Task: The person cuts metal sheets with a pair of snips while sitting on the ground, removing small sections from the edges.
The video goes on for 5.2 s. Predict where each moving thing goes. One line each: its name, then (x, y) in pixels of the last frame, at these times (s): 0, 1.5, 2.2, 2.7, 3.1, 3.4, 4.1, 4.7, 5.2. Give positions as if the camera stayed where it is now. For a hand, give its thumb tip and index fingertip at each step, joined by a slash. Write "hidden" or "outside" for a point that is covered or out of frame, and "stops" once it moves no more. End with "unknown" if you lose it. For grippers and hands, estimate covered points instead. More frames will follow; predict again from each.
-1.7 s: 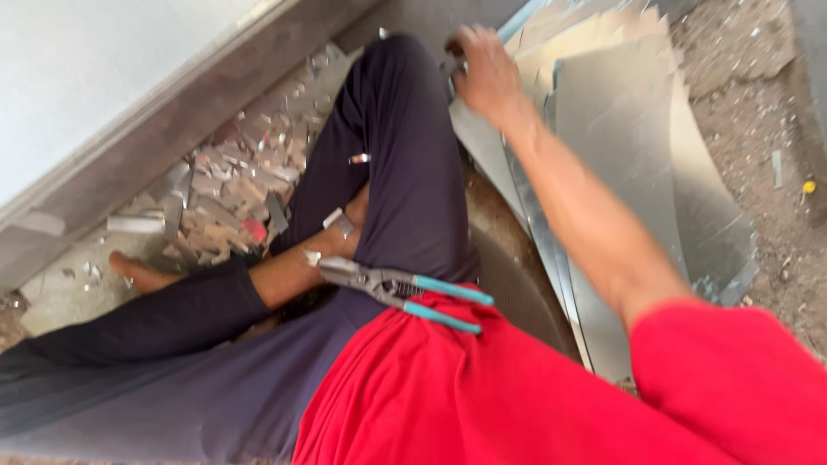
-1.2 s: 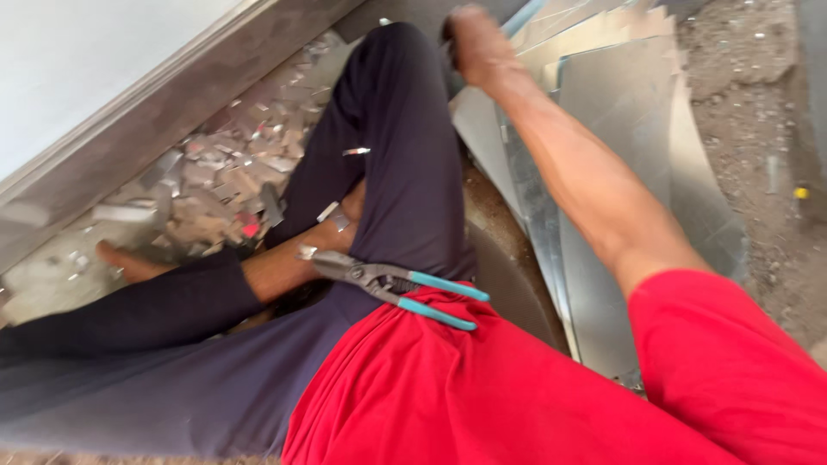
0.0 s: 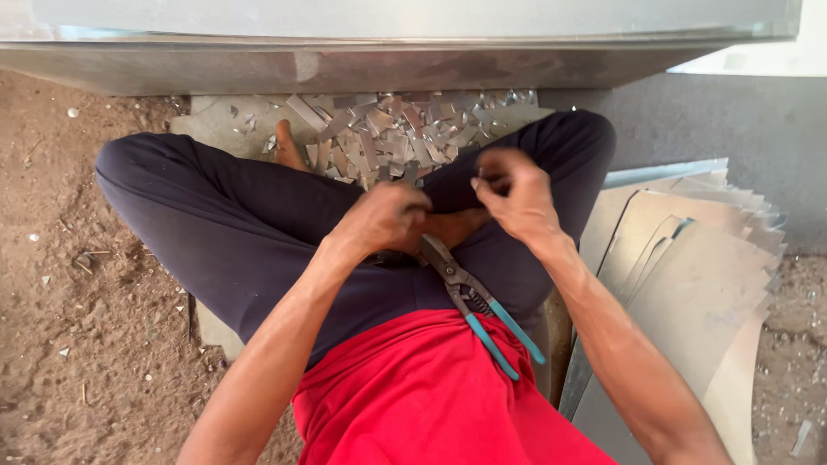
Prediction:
teal-handled tin snips: (468, 294) (365, 218) (382, 193) (503, 279) (511, 257) (499, 230) (512, 238) (538, 251) (536, 240)
smooth light-grey metal sheet: (413, 15) (337, 15) (319, 31) (406, 55) (536, 90) (544, 100) (544, 116) (386, 126) (384, 131)
left hand: (423, 221)/(439, 200) (202, 196)/(199, 183) (170, 203)/(168, 206) (312, 115)/(338, 159) (415, 131)/(426, 140) (427, 145)/(434, 145) (412, 71)/(402, 116) (528, 165)/(528, 162) (525, 167)/(527, 163)
right hand: (478, 185)/(483, 163) (412, 260)/(383, 237) (432, 206)/(438, 203) (518, 317)/(522, 318) (518, 320)/(503, 299) (513, 287)/(501, 271) (542, 291)/(544, 293) (517, 307)/(504, 282) (517, 298)/(508, 293)

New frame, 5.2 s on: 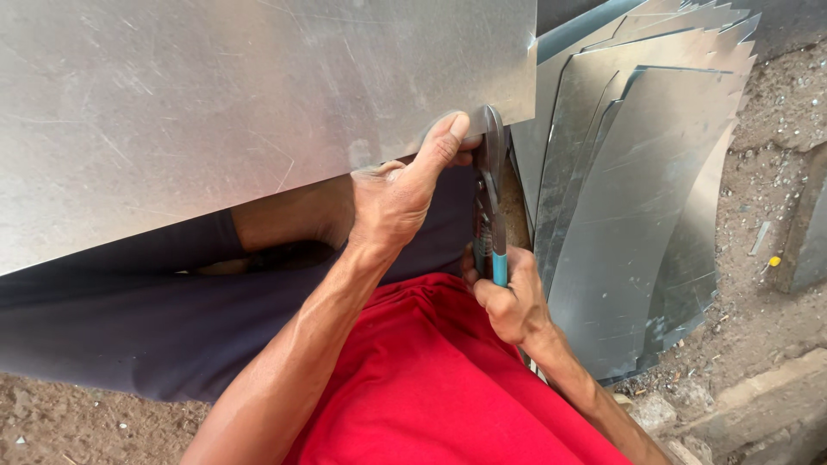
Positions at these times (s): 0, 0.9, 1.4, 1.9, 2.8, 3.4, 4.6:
teal-handled tin snips: (491, 204) (412, 257) (422, 242) (419, 234) (489, 220) (496, 217) (483, 198)
smooth light-grey metal sheet: (252, 103) (241, 107) (239, 113) (207, 116) (238, 70) (128, 49) outside
left hand: (456, 128)/(458, 113) (284, 247)/(256, 191) (285, 256)/(255, 188) (219, 257)/(260, 206) (464, 144)/(466, 131) (429, 145)/(413, 136) (169, 213)/(219, 203)
right hand: (483, 285)/(472, 275) (463, 344)/(405, 264) (468, 315)/(455, 296) (464, 297)/(459, 288) (466, 309)/(450, 240) (524, 267)/(519, 249) (477, 266)/(461, 259)

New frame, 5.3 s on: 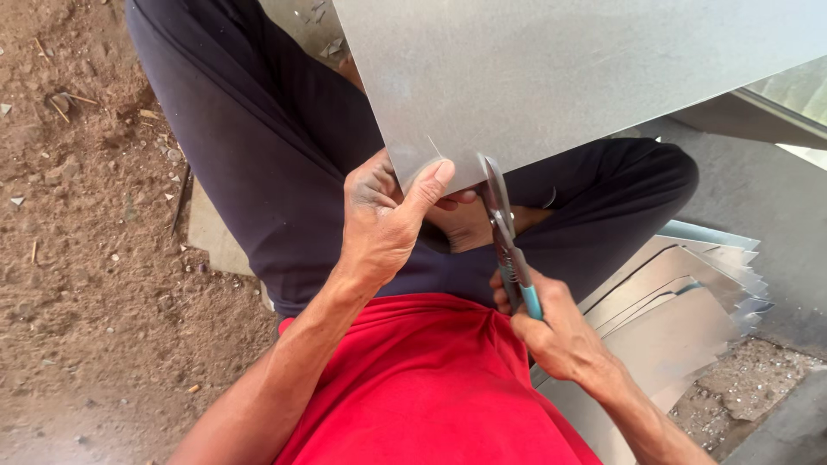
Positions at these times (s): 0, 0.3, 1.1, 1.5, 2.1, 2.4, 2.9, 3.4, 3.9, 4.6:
teal-handled tin snips: (508, 243) (509, 243) (573, 307) (578, 301) (585, 294) (597, 286) (554, 305) (553, 260) (504, 257) (477, 218)
smooth light-grey metal sheet: (549, 71) (535, 81) (563, 126) (564, 130) (552, 132) (533, 127) (592, 67) (572, 36) (571, 32) (524, 35)
left hand: (444, 165)/(451, 158) (412, 119)/(424, 151) (617, 232)/(611, 229) (614, 236)/(607, 226) (599, 251)/(592, 244) (592, 256)/(585, 262) (512, 177)/(501, 172) (479, 204)/(463, 187) (410, 160)/(367, 80) (390, 152)/(362, 86)
right hand: (523, 318)/(499, 286) (529, 313)/(521, 309) (543, 377)/(530, 310) (550, 371)/(539, 311) (551, 349)/(542, 327) (558, 337)/(546, 312) (558, 354)/(554, 349) (550, 333)/(536, 322) (522, 342)/(493, 289) (498, 293)/(482, 281)

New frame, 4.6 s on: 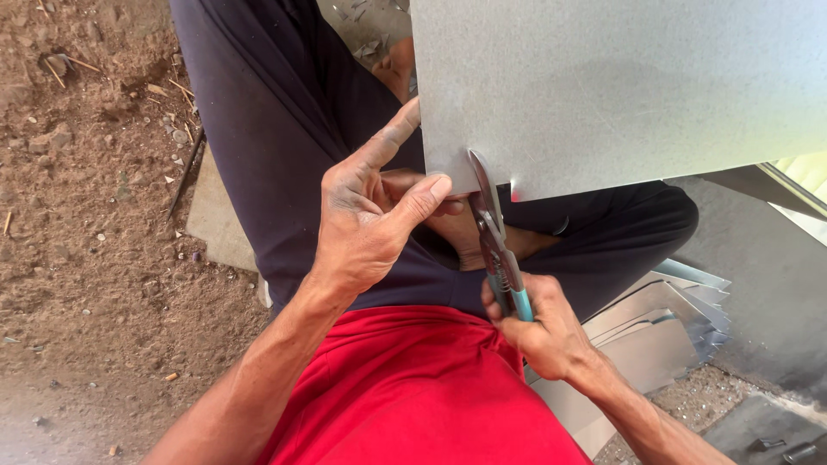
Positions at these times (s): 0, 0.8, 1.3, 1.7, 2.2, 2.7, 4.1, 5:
teal-handled tin snips: (498, 245) (537, 304) (536, 278) (536, 266) (539, 286) (549, 307) (537, 303) (578, 301)
smooth light-grey metal sheet: (601, 88) (636, 128) (632, 134) (628, 129) (661, 124) (658, 73) outside (583, 117)
left hand: (443, 182)/(417, 104) (550, 211)/(537, 145) (555, 213)/(543, 145) (550, 207)/(539, 141) (533, 209)/(550, 175) (518, 192)/(545, 167) (640, 57)/(639, 45) (619, 229)/(619, 241)
right hand: (510, 324)/(494, 309) (534, 396)/(509, 314) (522, 376)/(504, 296) (520, 359)/(504, 298) (530, 344)/(527, 343) (529, 365)/(516, 349) (504, 349)/(494, 333) (542, 366)/(527, 320)

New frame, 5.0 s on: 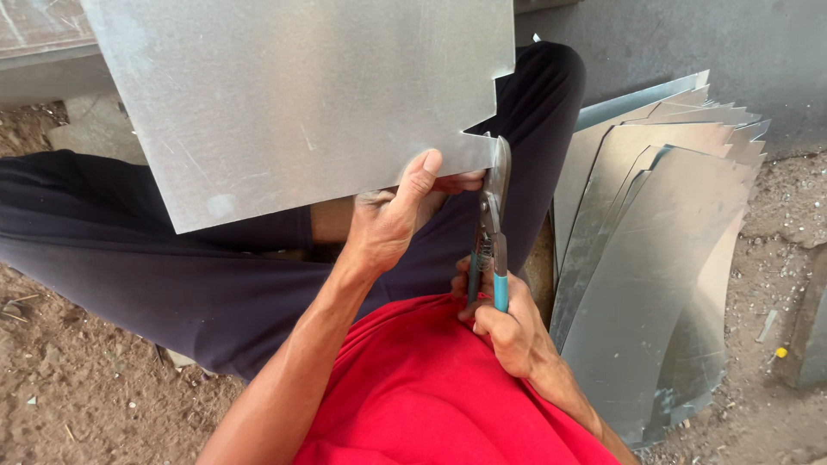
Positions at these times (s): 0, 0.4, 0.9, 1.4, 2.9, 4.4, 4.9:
teal-handled tin snips: (492, 230) (494, 249) (478, 238) (488, 266) (419, 238) hidden (496, 336)
smooth light-grey metal sheet: (310, 97) (317, 105) (321, 116) (279, 95) (367, 52) hidden outside
left hand: (433, 158)/(462, 161) (440, 167)/(448, 158) (445, 164)/(449, 154) (494, 200)/(469, 162) (295, 231)/(262, 234) unknown
right hand: (486, 315)/(461, 276) (480, 323)/(463, 297) (475, 316)/(462, 298) (492, 321)/(476, 311) (476, 295)/(473, 286) (684, 151)/(722, 132) outside

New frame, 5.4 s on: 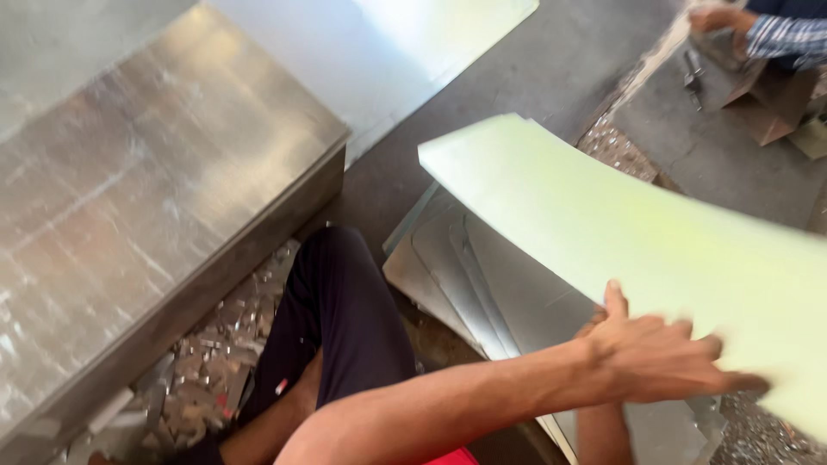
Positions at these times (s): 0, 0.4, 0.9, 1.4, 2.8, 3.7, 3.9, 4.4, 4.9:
teal-handled tin snips: (367, 419) (367, 419) (367, 419) (331, 387) (384, 341) (270, 374) (271, 369) (323, 358) (355, 327)
smooth light-grey metal sheet: (646, 252) (528, 252) (435, 224) stops
scratched shiny metal sheet: (142, 207) (142, 207) (142, 207) outside outside (213, 244) (219, 242) (230, 254) (168, 336)
left hand: (724, 396)/(774, 384) (364, 313)/(373, 294) (86, 370)/(29, 365) outside outside (148, 396)/(163, 382) (150, 399)/(165, 385) (99, 384)/(152, 389) (290, 290)/(297, 276)
right hand: (601, 291)/(628, 280) (496, 325)/(490, 319) (445, 347)/(435, 321) (407, 342)/(381, 350) (444, 335)/(441, 324) (358, 381)/(344, 368) (364, 369)/(357, 364) (402, 356)/(397, 349) (388, 394)/(376, 374)

